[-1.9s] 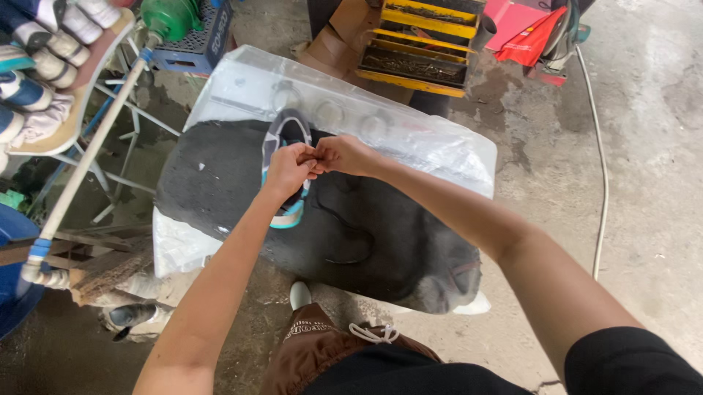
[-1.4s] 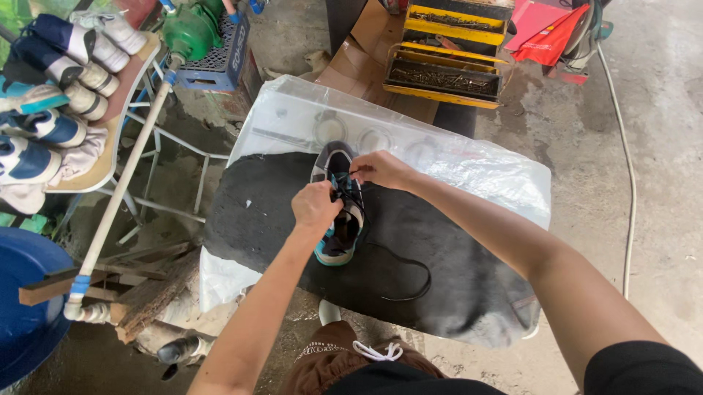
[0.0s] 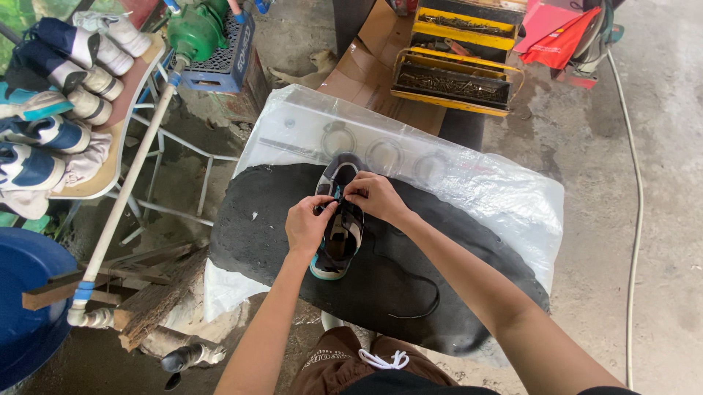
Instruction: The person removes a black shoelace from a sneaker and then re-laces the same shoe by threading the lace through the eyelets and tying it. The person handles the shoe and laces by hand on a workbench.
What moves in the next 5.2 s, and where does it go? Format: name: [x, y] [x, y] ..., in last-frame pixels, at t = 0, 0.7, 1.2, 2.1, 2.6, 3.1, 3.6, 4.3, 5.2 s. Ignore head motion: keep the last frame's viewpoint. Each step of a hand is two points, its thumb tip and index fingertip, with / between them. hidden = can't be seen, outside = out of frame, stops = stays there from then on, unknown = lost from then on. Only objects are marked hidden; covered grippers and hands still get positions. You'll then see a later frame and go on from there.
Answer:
black shoelace: [376, 250] [380, 252] [380, 256] [341, 210] [344, 211] [339, 212] [347, 208] [345, 208] [350, 198]
left hand: [336, 203]/[330, 199] [337, 201]/[333, 202] [332, 203]/[328, 206] [295, 231]/[293, 235] [327, 206]/[319, 210] [274, 198]/[277, 205] [331, 219]/[321, 219] [325, 181]/[323, 195] [332, 203]/[322, 197]
right hand: [348, 198]/[346, 193] [345, 200]/[343, 194] [346, 205]/[344, 196] [358, 207]/[354, 187] [358, 236]/[363, 216] [353, 223]/[359, 210] [361, 201]/[364, 209] [364, 182]/[364, 195] [364, 196]/[363, 194]

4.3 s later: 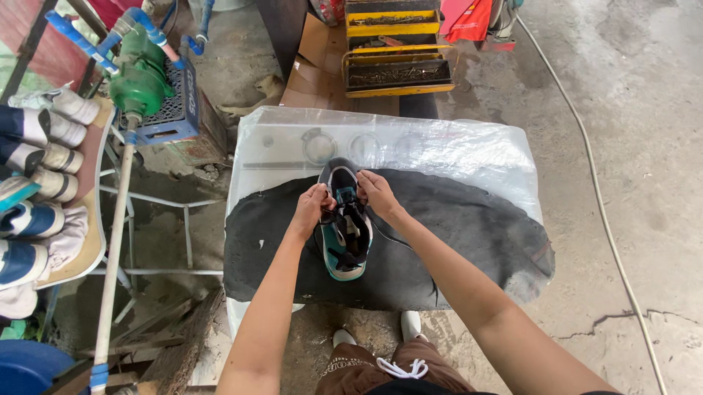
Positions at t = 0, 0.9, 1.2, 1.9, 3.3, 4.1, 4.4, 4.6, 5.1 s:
teal, grey and black sneaker: [344, 219] [342, 202] [335, 196] [340, 202] [343, 180] [344, 191] stops
black shoelace: [348, 203] [352, 191] [360, 185] [341, 172] [410, 168] [412, 201] [412, 198] [413, 195] [411, 191]
left hand: [322, 183]/[324, 197] [339, 198]/[328, 196] [329, 194]/[320, 190] [340, 139]/[349, 140] [357, 207]/[360, 197] [346, 193]/[341, 199] [349, 192]/[340, 195] stops
right hand: [358, 174]/[361, 186] [363, 186]/[362, 184] [379, 176]/[381, 179] [339, 187]/[330, 187] [410, 203]/[404, 203] [365, 180]/[359, 183] [353, 180]/[350, 176] stops

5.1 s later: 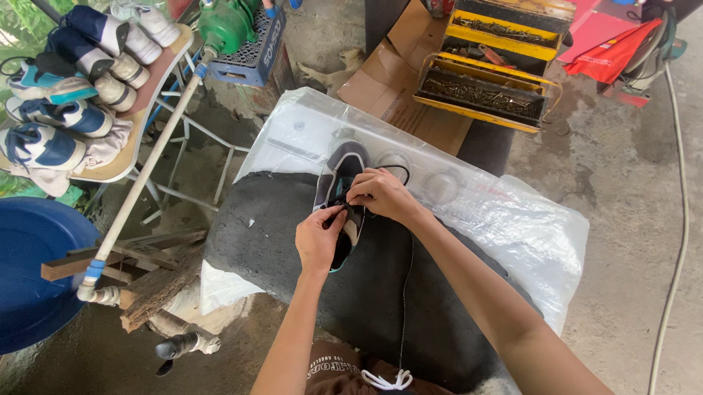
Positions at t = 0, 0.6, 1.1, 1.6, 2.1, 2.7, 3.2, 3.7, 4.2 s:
teal, grey and black sneaker: [343, 204] [342, 203] [343, 213] [335, 212] [330, 220] [336, 205] [342, 205] [335, 219] [335, 219]
black shoelace: [412, 236] [407, 233] [399, 232] [402, 254] [380, 232] [409, 226] [369, 262] [400, 231] [398, 221]
left hand: [345, 211]/[342, 207] [338, 209]/[338, 210] [339, 208]/[337, 211] [339, 204]/[337, 206] [326, 217]/[328, 209] [353, 248]/[344, 223] [353, 237]/[346, 216] [371, 278]/[375, 291] [397, 249]/[401, 256]
right hand: [353, 202]/[351, 199] [355, 207]/[347, 195] [379, 207]/[366, 192] [368, 210]/[357, 187] [349, 229]/[354, 212] [385, 222]/[391, 217] [385, 277]/[388, 277] [401, 254]/[415, 252] [433, 216]/[427, 222]

